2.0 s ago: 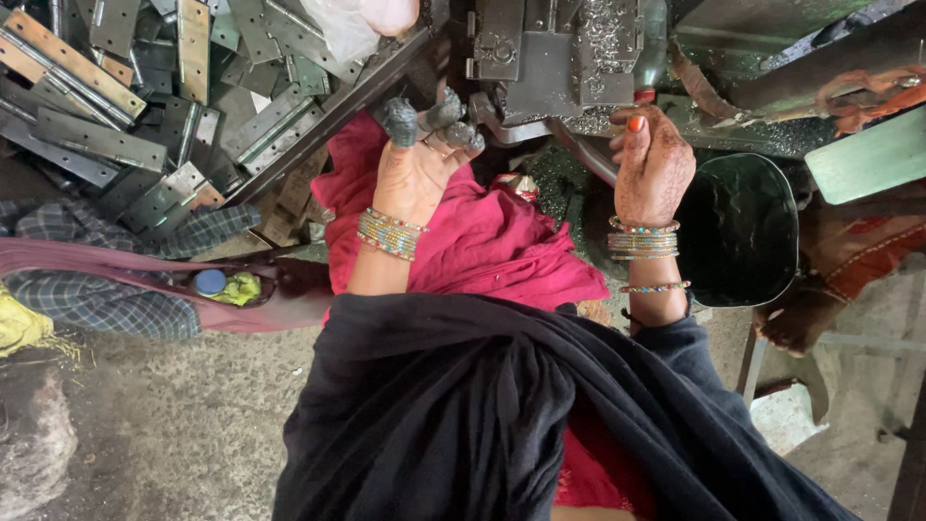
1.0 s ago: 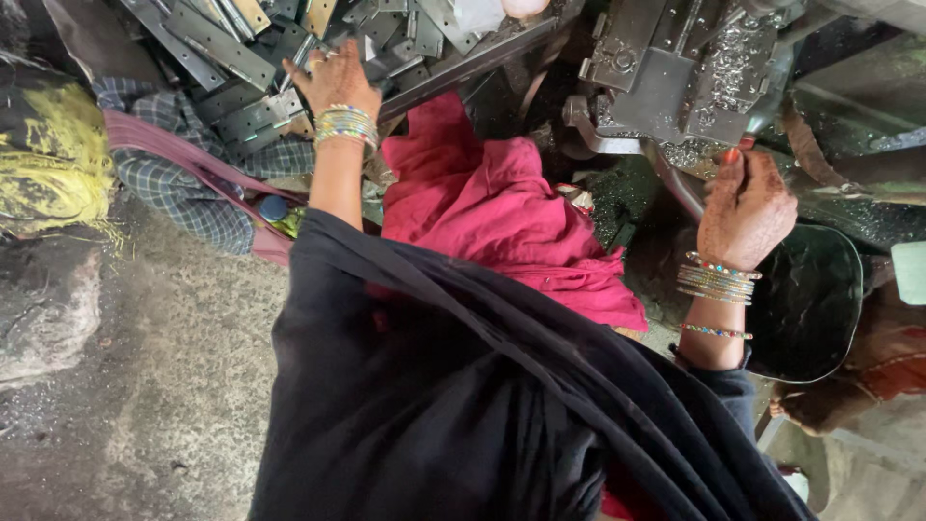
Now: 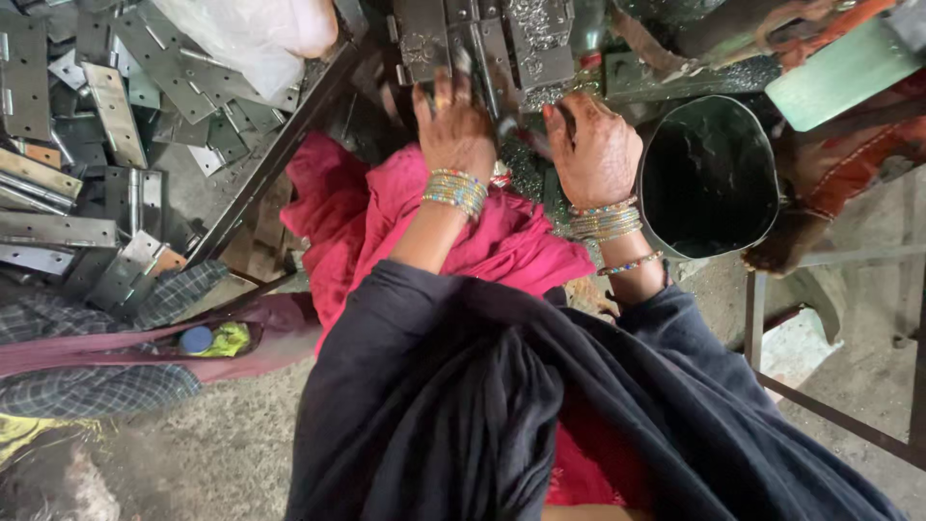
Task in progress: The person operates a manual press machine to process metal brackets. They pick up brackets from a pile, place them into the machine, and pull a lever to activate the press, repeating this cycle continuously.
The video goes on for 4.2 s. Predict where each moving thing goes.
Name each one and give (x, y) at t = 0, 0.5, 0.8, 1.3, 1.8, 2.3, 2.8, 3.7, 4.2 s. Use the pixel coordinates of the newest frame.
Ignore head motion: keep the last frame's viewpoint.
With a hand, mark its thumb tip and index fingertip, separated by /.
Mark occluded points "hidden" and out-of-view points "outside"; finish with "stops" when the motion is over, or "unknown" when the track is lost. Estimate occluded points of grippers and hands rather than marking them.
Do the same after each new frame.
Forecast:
bent metal press lever: (532, 140) (516, 154) (514, 145) (520, 143) (516, 144) (516, 149) (529, 151) (532, 151) (511, 170)
steel hinge bracket: (480, 69) (471, 54) (472, 56) (468, 50) (466, 33) (463, 21) (460, 17) (471, 58) (462, 58)
left hand: (482, 121)/(475, 124) (468, 99)/(465, 80) (472, 89)/(460, 85) (468, 75)/(458, 49) (470, 62)/(459, 52) (453, 23)/(448, 24) (461, 101)/(459, 90) (468, 117)/(468, 97) (469, 100)/(460, 87)
right hand: (545, 108)/(563, 106) (534, 162)/(555, 159) (536, 158)/(547, 169) (545, 164)/(552, 160) (544, 164)/(556, 173) (543, 164)/(566, 178) (570, 110)/(554, 111) (561, 105)/(558, 130) (531, 186)/(549, 211)

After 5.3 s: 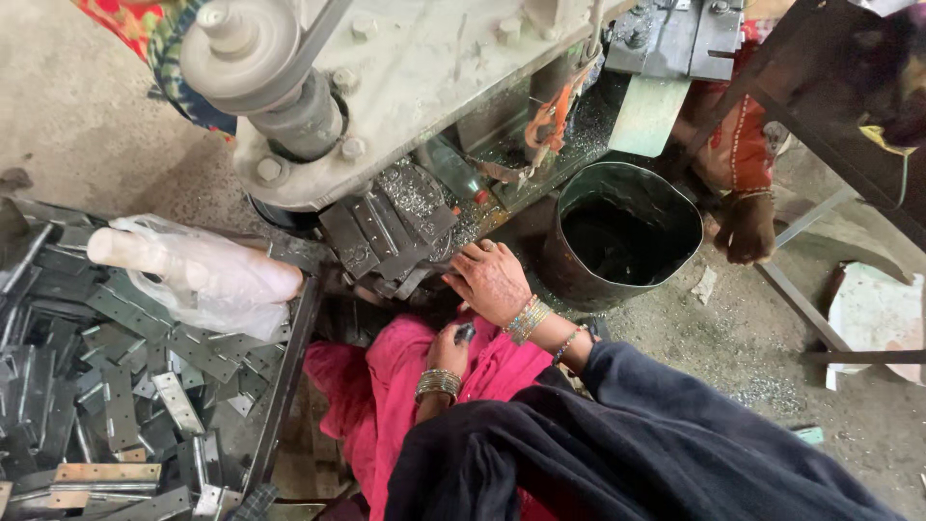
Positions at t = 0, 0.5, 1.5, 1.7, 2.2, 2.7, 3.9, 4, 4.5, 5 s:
bent metal press lever: (434, 271) (443, 265) hidden hidden hidden hidden (440, 279) (446, 287) (451, 288) (449, 270)
steel hinge bracket: (379, 224) (379, 224) (379, 224) (379, 224) (379, 224) (379, 224) (360, 220) (361, 227) (358, 223) (355, 207)
left hand: (465, 336)/(461, 326) (470, 337)/(466, 328) (470, 341)/(467, 330) (471, 337)/(467, 330) (473, 339)/(471, 328) (471, 338)/(467, 325) (377, 254)/(366, 249) (376, 253)/(366, 248) (377, 253)/(370, 252) (369, 239)/(362, 229)
right hand: (445, 280)/(453, 265) (453, 272)/(454, 262) (470, 263)/(482, 261) (471, 261)/(481, 257) (473, 268)/(481, 260) (469, 269)/(473, 263) (458, 287)/(470, 274) (470, 290)/(483, 285) (472, 300)/(487, 287) (472, 292)/(484, 282)

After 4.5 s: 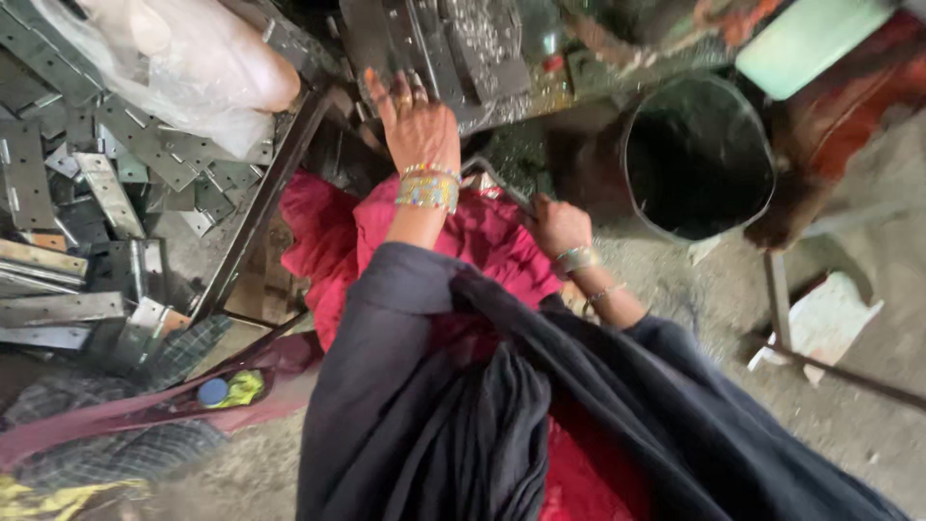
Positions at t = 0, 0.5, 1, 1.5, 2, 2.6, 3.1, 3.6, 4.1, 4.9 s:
bent metal press lever: (503, 185) (511, 163) (514, 171) (507, 161) (497, 171) (475, 156) (464, 152) (470, 142) (478, 133) (481, 147)
steel hinge bracket: (422, 51) (426, 24) (425, 44) (425, 31) (403, 31) (403, 9) (403, 9) (403, 9) (403, 9) hidden
steel hinge bracket: hidden hidden hidden hidden hidden (151, 141) (152, 123) (328, 185) (433, 87) (415, 51)
left hand: (440, 105)/(428, 100) (433, 81)/(426, 62) (436, 93)/(436, 67) (432, 76)/(426, 56) (414, 48)/(407, 24) (219, 175)/(172, 166) (196, 134)/(156, 130) (295, 206)/(294, 188) (443, 150)/(438, 119) (428, 90)/(410, 67)
right hand: (522, 210)/(543, 201) (528, 201)/(545, 194) (521, 204)/(540, 202) (520, 194)/(550, 185) (516, 198)/(538, 193) (485, 125)/(503, 116) (470, 124)/(502, 118) (475, 119)/(509, 114) (479, 125)/(509, 115) (508, 161)/(522, 146)

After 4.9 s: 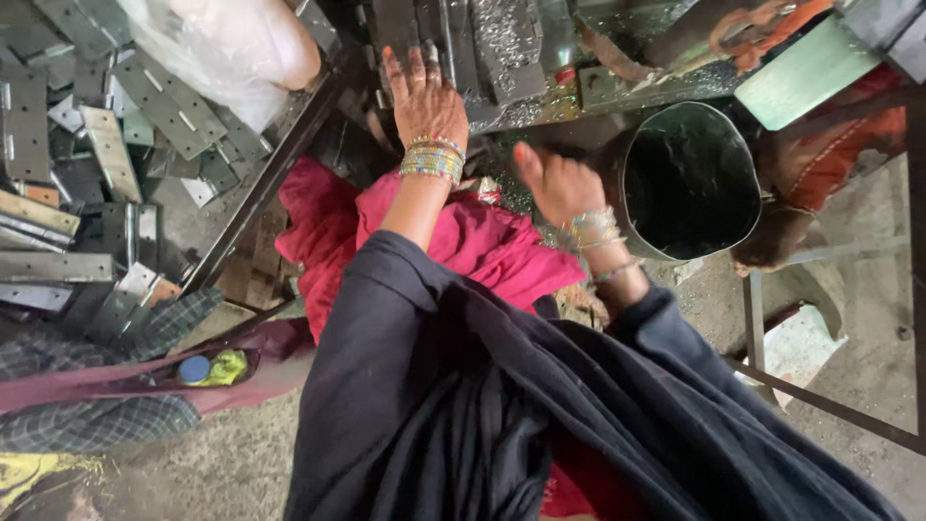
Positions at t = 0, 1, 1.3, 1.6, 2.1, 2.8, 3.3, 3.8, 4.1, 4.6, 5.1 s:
bent metal press lever: (499, 153) (496, 177) (503, 174) (494, 185) (500, 177) (513, 173) (506, 159) (511, 167) (505, 176) (505, 192) (501, 190)
steel hinge bracket: (447, 51) (435, 37) (438, 46) (430, 41) (427, 35) (429, 14) (456, 88) (452, 51) (438, 60) (437, 44) (434, 34)
left hand: (454, 91)/(438, 66) (444, 75)/(434, 54) (440, 72)/(431, 75) (433, 61)/(423, 50) (430, 59)/(428, 37) (486, 72)/(477, 56) (457, 130)/(457, 95) (451, 117)/(443, 94) (447, 103)/(433, 81) (446, 85)/(438, 60) (440, 57)/(431, 24)
right hand: (525, 170)/(538, 158) (521, 199)/(538, 207) (532, 199)/(530, 180) (514, 204)/(518, 208) (520, 192)/(534, 204) (520, 142)/(543, 149) (519, 141)/(546, 150) (525, 192)/(542, 208) (526, 188)/(545, 192) (518, 211)/(539, 220) (523, 219)/(539, 219)

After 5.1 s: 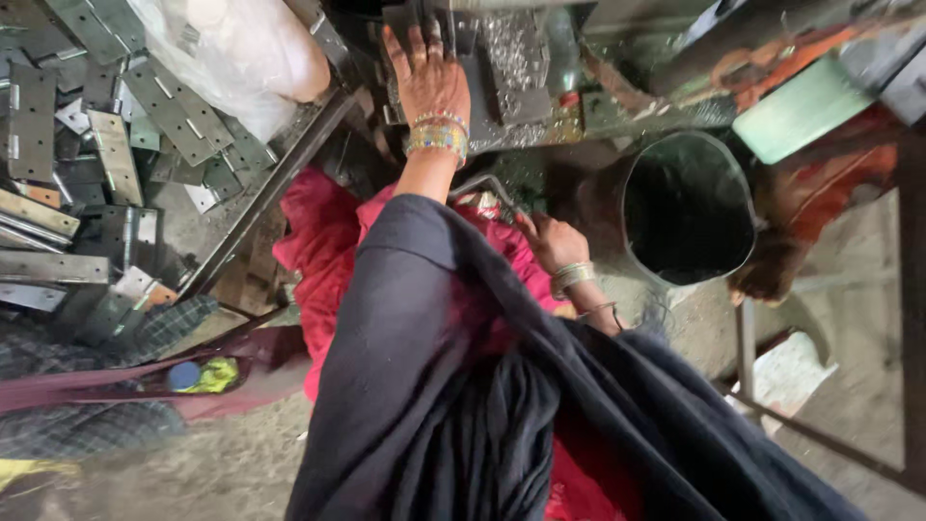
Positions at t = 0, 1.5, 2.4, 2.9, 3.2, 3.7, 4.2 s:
bent metal press lever: (502, 195) (516, 163) (521, 166) (522, 166) stops
steel hinge bracket: (451, 41) (468, 30) stops
left hand: (455, 63)/(448, 32) (219, 169)/(200, 163) (233, 169)/(198, 153) (245, 170)/(211, 157) (245, 171)/(207, 156) (258, 179)/(232, 172) (264, 156)/(253, 150)
right hand: (522, 223)/(537, 226) (527, 141)/(552, 140) (534, 139)/(559, 137) (550, 152)/(566, 153) stops

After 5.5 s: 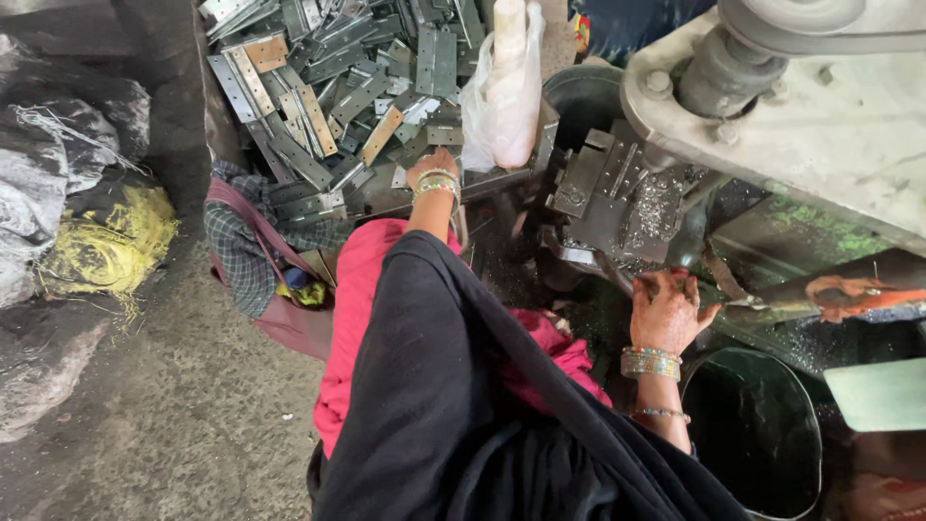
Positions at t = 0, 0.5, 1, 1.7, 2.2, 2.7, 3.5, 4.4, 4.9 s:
left hand: (443, 155)/(439, 153) (457, 172)/(453, 178) (472, 168)/(459, 170) (462, 177)/(459, 180) (460, 181)/(455, 184) (464, 177)/(458, 176) (445, 173)/(440, 168) (460, 183)/(449, 179) (457, 182)/(450, 180)
right hand: (637, 283)/(645, 279) (646, 273)/(654, 274) (654, 269)/(657, 274) (667, 275)/(666, 279) (673, 281)/(672, 283) (667, 275)/(666, 278) (662, 269)/(656, 271) (668, 268)/(663, 270) (669, 267)/(665, 271)

